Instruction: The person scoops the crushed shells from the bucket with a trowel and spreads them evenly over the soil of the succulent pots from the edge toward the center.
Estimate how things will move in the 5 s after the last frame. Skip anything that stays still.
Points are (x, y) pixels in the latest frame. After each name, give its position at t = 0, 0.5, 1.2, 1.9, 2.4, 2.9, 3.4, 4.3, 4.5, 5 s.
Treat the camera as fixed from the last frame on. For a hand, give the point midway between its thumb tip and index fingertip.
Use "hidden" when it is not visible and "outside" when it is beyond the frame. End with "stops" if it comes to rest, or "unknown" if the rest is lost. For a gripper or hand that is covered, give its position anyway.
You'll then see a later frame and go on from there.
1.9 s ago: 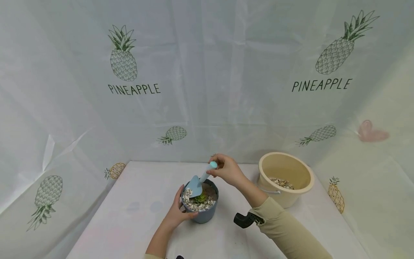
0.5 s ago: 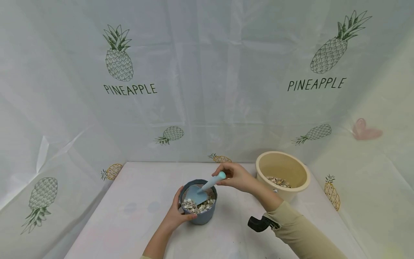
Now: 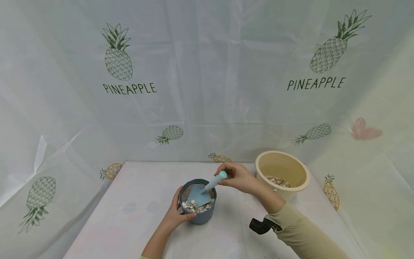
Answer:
light blue trowel: (206, 189) (200, 186) (203, 186) (213, 191) (243, 182) (280, 174) (302, 168) (296, 172) (296, 174) (295, 180)
right hand: (218, 182) (208, 175) (215, 177) (229, 188) (264, 182) (305, 176) (323, 171) (307, 170) (308, 173) (307, 178)

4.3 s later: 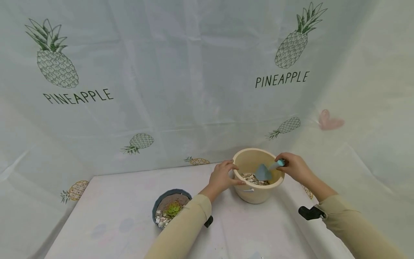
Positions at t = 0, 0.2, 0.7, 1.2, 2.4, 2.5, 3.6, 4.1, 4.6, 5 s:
light blue trowel: (270, 169) (270, 172) (270, 178) (266, 179) (264, 173) (264, 174) (242, 173) (213, 184) (194, 192) (183, 197)
left hand: (244, 178) (244, 178) (245, 178) (244, 178) (245, 176) (244, 176) (201, 180) (173, 196) (157, 216) (159, 213)
right hand: (280, 167) (281, 170) (281, 175) (281, 174) (288, 175) (288, 175) (268, 171) (237, 178) (217, 183) (203, 184)

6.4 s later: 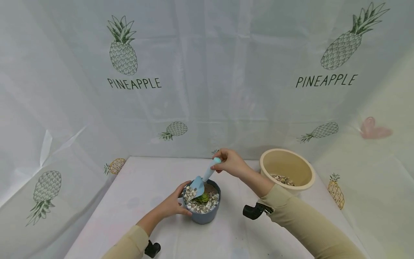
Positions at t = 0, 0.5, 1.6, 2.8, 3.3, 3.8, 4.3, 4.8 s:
light blue trowel: (204, 180) (204, 178) (205, 178) (244, 170) (284, 162) (304, 169) (290, 172) (287, 174)
left hand: (191, 199) (190, 200) (189, 201) (225, 167) (262, 171) (271, 177) stops
right hand: (213, 165) (213, 164) (212, 166) (263, 166) (309, 163) (322, 168) (304, 174) (303, 180)

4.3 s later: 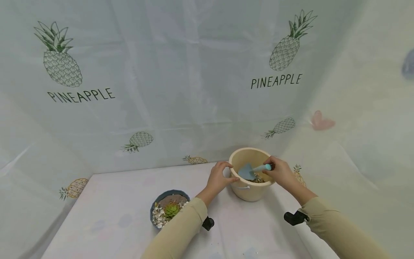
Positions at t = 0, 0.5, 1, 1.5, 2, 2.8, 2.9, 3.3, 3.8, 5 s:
light blue trowel: (254, 170) (252, 173) (253, 177) (257, 173) (261, 172) (257, 165) (253, 166) (231, 177) (212, 190) (202, 209)
left hand: (238, 174) (238, 174) (238, 174) (238, 174) (238, 175) (225, 171) (221, 172) (205, 188) (176, 200) (159, 214)
right hand: (266, 170) (266, 176) (266, 174) (275, 167) (283, 166) (284, 160) (279, 161) (257, 169) (236, 184) (226, 213)

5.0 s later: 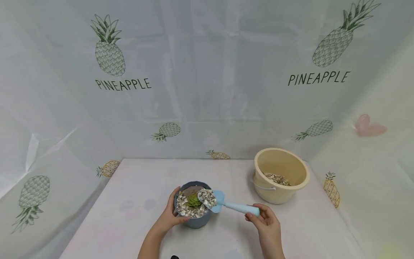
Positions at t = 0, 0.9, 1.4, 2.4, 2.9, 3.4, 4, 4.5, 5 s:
light blue trowel: (227, 204) (227, 200) (224, 199) (212, 198) (207, 195) (206, 193) (205, 191) stops
right hand: (252, 212) (254, 201) (251, 199) (234, 193) (226, 187) (223, 183) (220, 179) (217, 177) (216, 174)

